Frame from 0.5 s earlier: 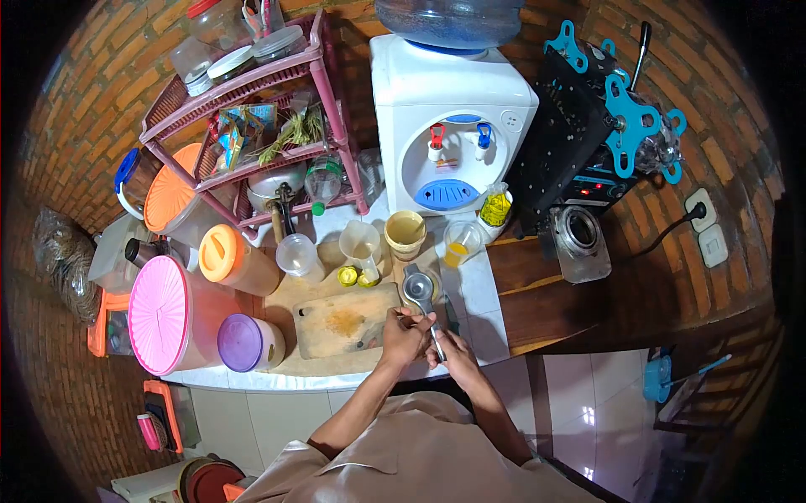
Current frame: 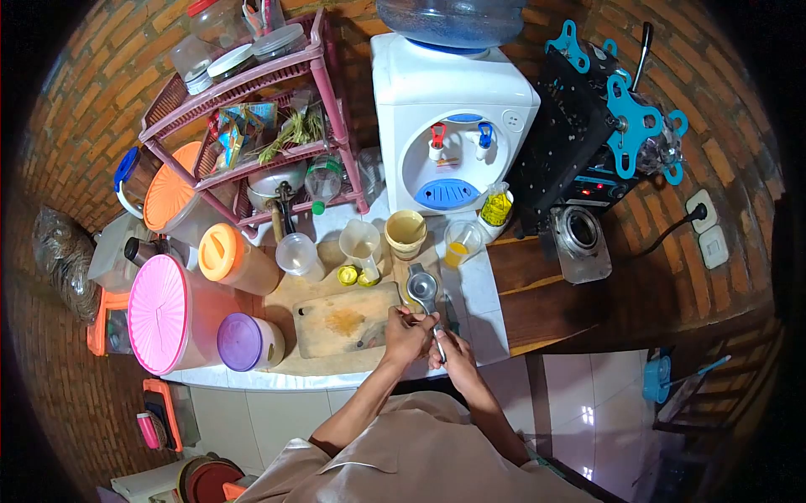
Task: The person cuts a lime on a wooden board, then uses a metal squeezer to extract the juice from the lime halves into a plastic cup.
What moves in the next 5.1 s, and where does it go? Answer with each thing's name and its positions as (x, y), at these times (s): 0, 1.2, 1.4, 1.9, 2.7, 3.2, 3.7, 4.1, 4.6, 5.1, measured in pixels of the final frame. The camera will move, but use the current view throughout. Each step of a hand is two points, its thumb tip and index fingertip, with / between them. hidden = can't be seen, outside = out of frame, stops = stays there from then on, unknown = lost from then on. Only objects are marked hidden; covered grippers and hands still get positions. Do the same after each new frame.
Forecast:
left hand: (432, 311)/(409, 311) (436, 317)/(413, 312) (439, 318)/(419, 313) (436, 315)/(419, 313) (435, 313)/(425, 316) (432, 317)/(410, 313) (436, 317)/(428, 320) (432, 315)/(413, 318) (435, 319)/(429, 329) (432, 304)/(429, 320)

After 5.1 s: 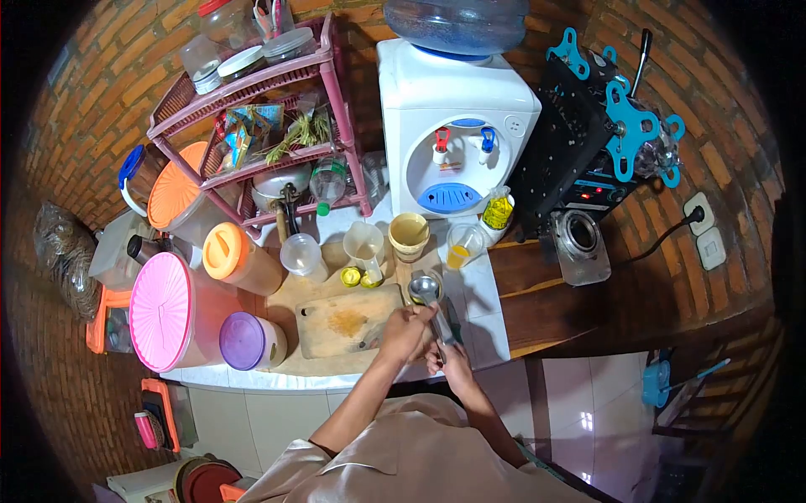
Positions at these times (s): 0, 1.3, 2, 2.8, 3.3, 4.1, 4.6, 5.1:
squeezed lime half: hidden (428, 289) (428, 288) hidden hidden (429, 286) (352, 275) (350, 271)
left hand: (435, 304)/(432, 320) (425, 301)/(424, 296) (426, 291)/(424, 284) (426, 300)/(421, 292) (431, 304)/(418, 289) (429, 301)/(423, 288) (353, 291)/(345, 286) (368, 286)/(367, 277)

